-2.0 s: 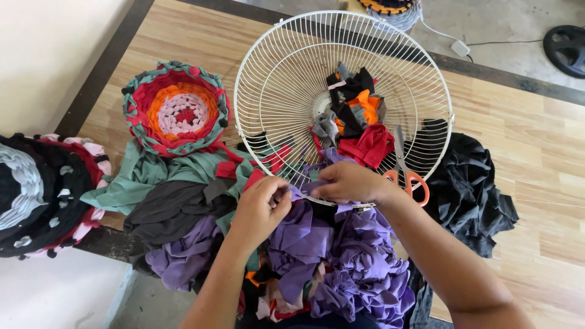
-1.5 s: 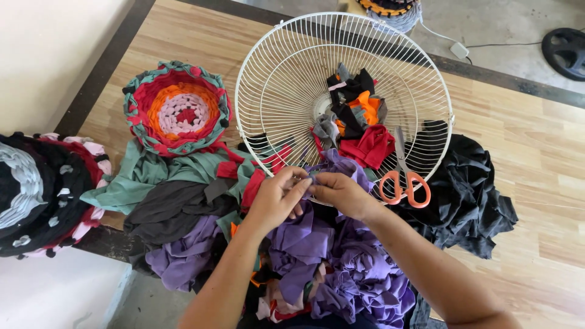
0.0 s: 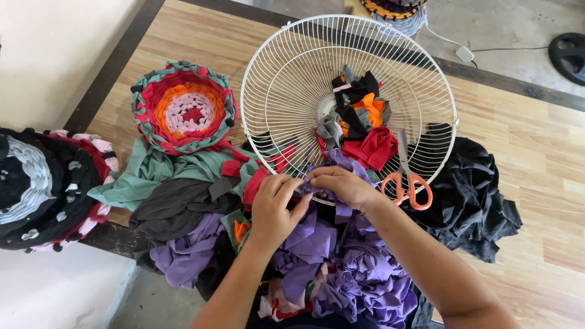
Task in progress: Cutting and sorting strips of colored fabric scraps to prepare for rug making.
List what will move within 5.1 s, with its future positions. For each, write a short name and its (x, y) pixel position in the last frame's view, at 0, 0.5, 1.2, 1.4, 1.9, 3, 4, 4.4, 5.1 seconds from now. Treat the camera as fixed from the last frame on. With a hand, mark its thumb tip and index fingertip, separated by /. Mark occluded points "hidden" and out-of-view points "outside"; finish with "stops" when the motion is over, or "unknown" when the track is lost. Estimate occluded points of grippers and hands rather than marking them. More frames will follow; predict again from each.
orange-handled scissors: (405, 173) (405, 173) (405, 173) (405, 173) (405, 173) (323, 175) (299, 183) (309, 171) (287, 146)
long purple fabric strip: (308, 186) (306, 185) (313, 186) (311, 186) (313, 184) (330, 125) (327, 111) (359, 97) (392, 112)
left hand: (310, 196)/(299, 180) (292, 197)/(288, 190) (298, 210)/(297, 207) (286, 216)/(283, 213) (279, 215)/(276, 213) (296, 195)/(304, 176) (277, 210)/(281, 201) (313, 219)/(310, 194) (297, 196)/(306, 191)
right hand: (313, 182)/(306, 186) (317, 184)/(316, 181) (322, 130)/(328, 149) (336, 126)/(336, 143) (347, 124)/(341, 128) (426, 125)/(417, 123) (395, 171)/(399, 171) (438, 151)/(434, 157) (480, 190)/(474, 185)

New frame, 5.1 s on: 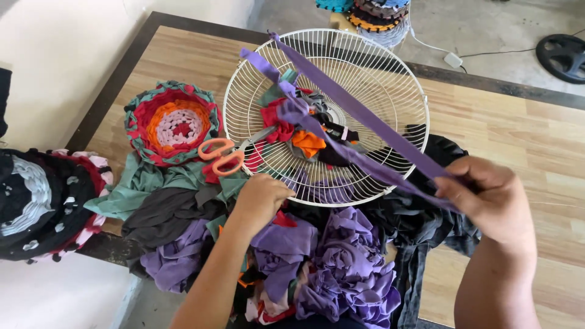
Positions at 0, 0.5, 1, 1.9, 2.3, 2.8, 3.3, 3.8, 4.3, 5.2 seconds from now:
white wire fan guard: (325, 117) (328, 117) (328, 117) (328, 117) (328, 117) (329, 118) (328, 111) (327, 114) (320, 106) (320, 106)
orange-handled scissors: (236, 151) (236, 151) (236, 151) (236, 151) (236, 151) (236, 151) (236, 151) (236, 151) (225, 130) (382, 172)
long purple fabric strip: (361, 114) (344, 115) (306, 124) (340, 129) (320, 144) (317, 120) (318, 120) (321, 122) (322, 117) (314, 113)
left hand: (282, 199)/(291, 194) (326, 173)/(338, 144) (368, 206)/(380, 196) (358, 238)/(369, 220) (315, 150)/(326, 147) (337, 158)/(342, 163) (357, 204)/(367, 213) (356, 213)/(364, 222) (354, 209)/(361, 210) (332, 189)/(343, 198)
right hand: (446, 182)/(441, 178) (405, 189)/(402, 177) (342, 197)/(329, 182) (399, 196)/(389, 190) (372, 256)/(358, 252) (380, 206)/(372, 193) (361, 195)/(361, 185) (361, 203)/(355, 192) (217, 174)/(207, 122) (402, 194)/(403, 183)

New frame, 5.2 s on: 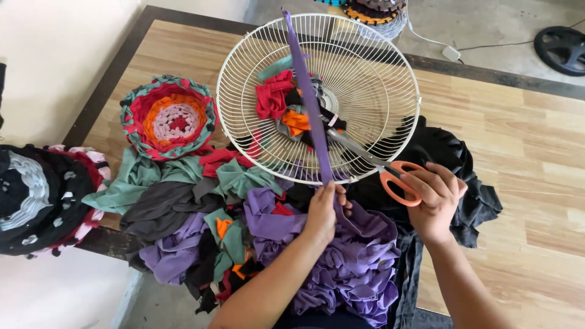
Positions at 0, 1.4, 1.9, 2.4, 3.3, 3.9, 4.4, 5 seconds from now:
orange-handled scissors: (381, 166) (410, 198) (386, 191) (387, 187) (369, 235) stops
left hand: (331, 182)/(342, 191) (340, 210)/(351, 209) (341, 210)/(350, 212) (331, 160)/(331, 140) (353, 200)/(355, 187) (338, 211)/(341, 213) (324, 190)/(338, 197) (333, 199)/(336, 211)
right hand: (401, 187)/(403, 176) (429, 219)/(402, 192) (407, 206)/(382, 189) (409, 206)/(382, 184) (364, 189)/(355, 181) (351, 178)/(353, 172) (340, 218)/(342, 213) (338, 193)/(333, 188)

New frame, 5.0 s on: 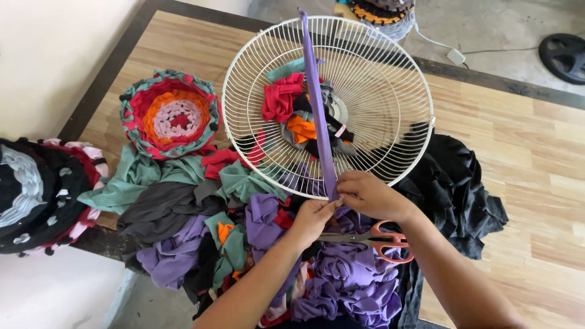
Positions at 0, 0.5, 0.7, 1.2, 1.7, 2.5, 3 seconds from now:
white wire fan guard: (327, 108) (327, 107) (330, 107) (333, 106) (334, 107) (331, 108) (340, 109)
long purple fabric strip: (318, 110) (319, 110) (323, 109) (325, 108) (328, 109) (325, 109) (332, 108)
left hand: (338, 203)/(340, 215) (338, 203)/(334, 218) (340, 201)/(338, 219) (336, 199)/(344, 207) (332, 198)/(341, 201) (329, 196)/(329, 193) (328, 198)/(330, 195)
right hand: (344, 197)/(339, 191) (348, 207)/(333, 195) (352, 206)/(337, 192) (349, 201)/(343, 191) (348, 198)/(338, 187) (335, 192)/(331, 194) (334, 193)/(331, 190)

